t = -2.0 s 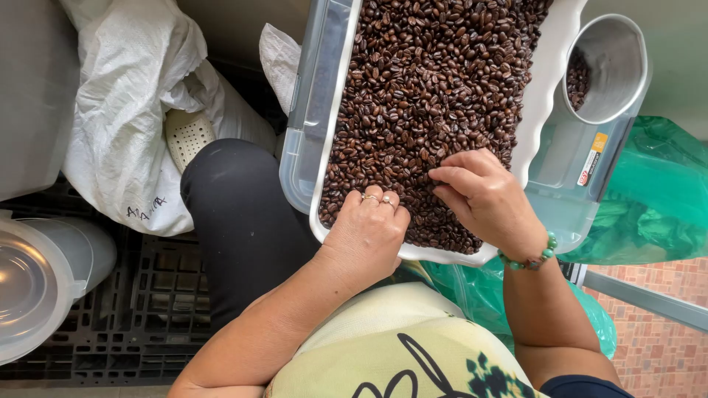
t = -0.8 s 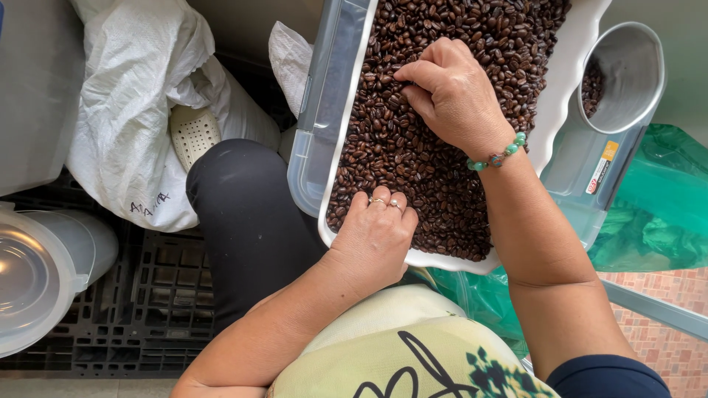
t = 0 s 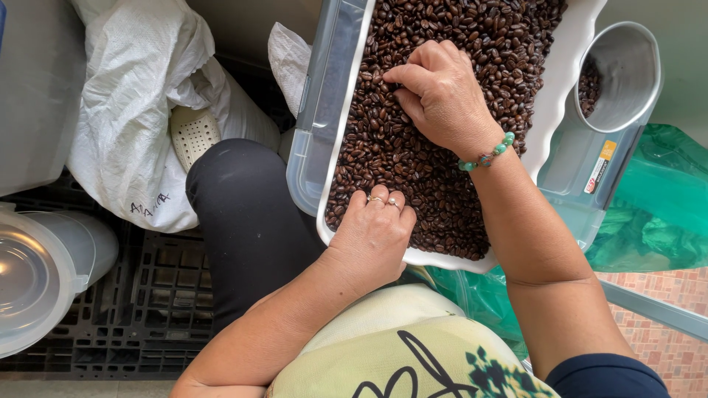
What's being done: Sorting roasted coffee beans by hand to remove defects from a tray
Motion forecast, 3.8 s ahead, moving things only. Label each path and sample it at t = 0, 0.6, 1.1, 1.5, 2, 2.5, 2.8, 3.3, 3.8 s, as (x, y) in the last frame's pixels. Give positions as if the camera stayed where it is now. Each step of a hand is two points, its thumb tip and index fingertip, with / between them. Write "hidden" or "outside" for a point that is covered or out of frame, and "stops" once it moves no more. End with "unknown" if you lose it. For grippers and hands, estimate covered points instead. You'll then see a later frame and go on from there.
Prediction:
roasted coffee bean: (388, 84) (417, 81) hidden hidden hidden hidden hidden hidden hidden
left hand: (396, 240)/(400, 224) (394, 238)/(398, 226) (397, 246)/(399, 224) (396, 251)/(399, 224) (396, 247)/(399, 224) (394, 252)/(397, 222) (388, 256)/(398, 220) stops
right hand: (399, 82)/(388, 77) (424, 67)/(423, 78) (643, 86)/(640, 73) (501, 121)/(517, 88) (468, 114)/(476, 60) (519, 136)/(525, 101) (467, 189)/(482, 135) (481, 160)/(492, 119) (447, 166)/(442, 151)

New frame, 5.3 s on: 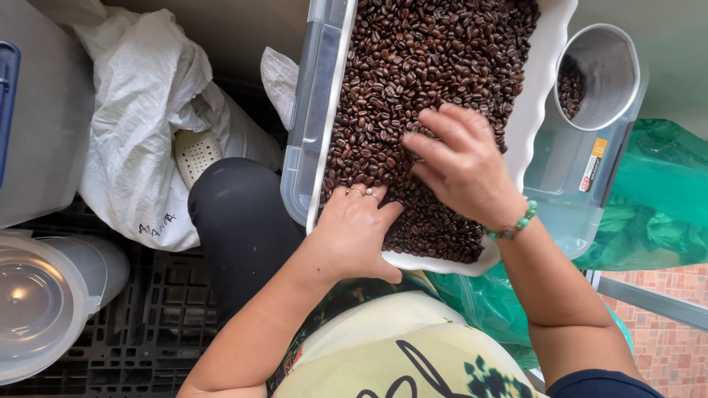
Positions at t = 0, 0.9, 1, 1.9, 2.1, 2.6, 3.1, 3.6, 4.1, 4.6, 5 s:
left hand: (395, 278)/(396, 210) (401, 201)/(404, 181) (404, 183)/(408, 170) (353, 109)/(380, 73) (352, 107)/(378, 72) (378, 96)/(408, 74) (335, 84)/(367, 50) (332, 81)/(360, 48) (336, 79)/(359, 48) (332, 81)/(357, 49) (333, 85)/(354, 51)
right hand: (416, 164)/(407, 140) (407, 155)/(403, 145) (413, 154)/(408, 143) (479, 108)/(482, 81) (468, 114)/(475, 76) (464, 119)/(475, 74) (466, 105)/(462, 86) (411, 116)/(408, 105) (569, 76)/(560, 77) (608, 86)/(601, 80) (447, 216)/(463, 162)

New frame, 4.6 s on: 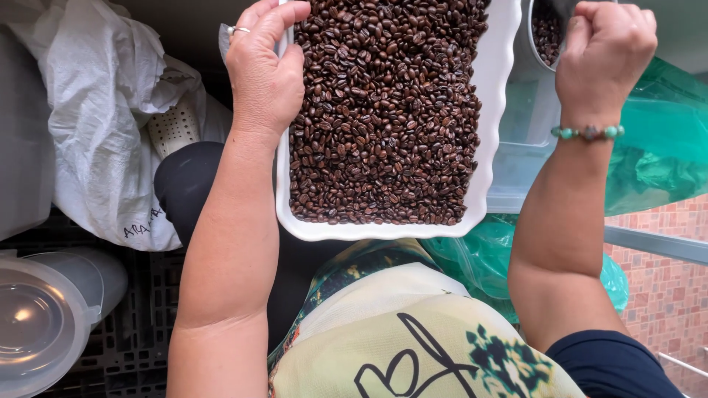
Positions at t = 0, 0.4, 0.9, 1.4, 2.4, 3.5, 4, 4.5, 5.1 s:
right hand: (582, 22)/(574, 16) (426, 180)/(436, 122) (436, 147)/(424, 123) (364, 135)/(352, 116) (367, 34)/(364, 13) (396, 129)/(386, 119) (425, 71)/(408, 54) (406, 70)/(390, 53) (372, 45)/(367, 32)

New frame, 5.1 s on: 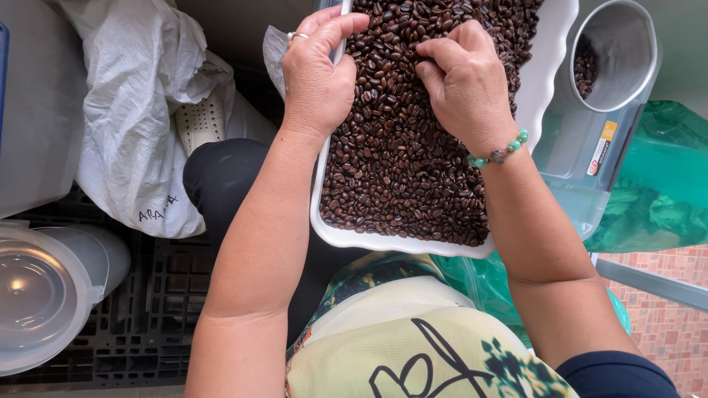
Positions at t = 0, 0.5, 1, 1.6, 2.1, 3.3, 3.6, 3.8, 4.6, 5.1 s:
roasted coffee bean: hidden (406, 54) (511, 49) (614, 45) hidden hidden hidden hidden hidden hidden
roasted coffee bean: hidden hidden hidden hidden hidden hidden hidden hidden (486, 57) (521, 53)
right hand: (423, 61)/(421, 49) (409, 58)/(405, 39) (513, 40)/(507, 49) (623, 47)/(621, 49) (479, 70)/(478, 60) (622, 64)/(621, 31) (513, 65)/(507, 49) (495, 72)/(495, 40) (492, 63)/(482, 60) (528, 52)/(525, 51)

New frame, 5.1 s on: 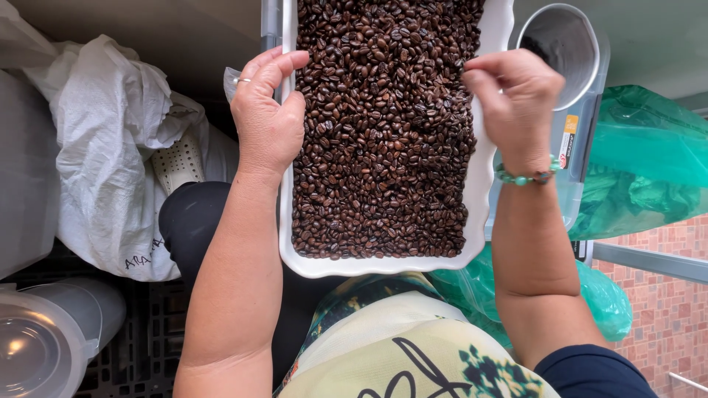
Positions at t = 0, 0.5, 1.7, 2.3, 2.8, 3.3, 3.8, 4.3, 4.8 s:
roasted coffee bean: (464, 70) (567, 52) hidden hidden hidden hidden hidden hidden hidden
right hand: (471, 68)/(467, 67) (573, 56)/(572, 50) (381, 153)/(367, 99) (450, 137)/(450, 120) (461, 124)/(460, 118) (391, 77)/(381, 57) (424, 51)/(412, 45) (391, 69)/(384, 64) (402, 82)/(393, 51)

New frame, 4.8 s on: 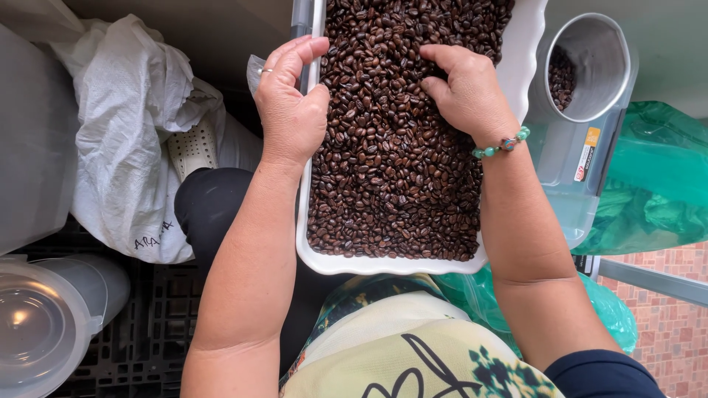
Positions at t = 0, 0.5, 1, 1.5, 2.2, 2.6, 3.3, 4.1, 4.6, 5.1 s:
right hand: (429, 80)/(423, 48) (391, 99)/(372, 85) (456, 57)/(449, 36) (381, 208)/(368, 188) (408, 129)/(393, 129) (436, 74)/(437, 44) (396, 230)/(378, 211) (422, 135)/(416, 129) (442, 81)/(437, 85) (470, 82)/(464, 69)

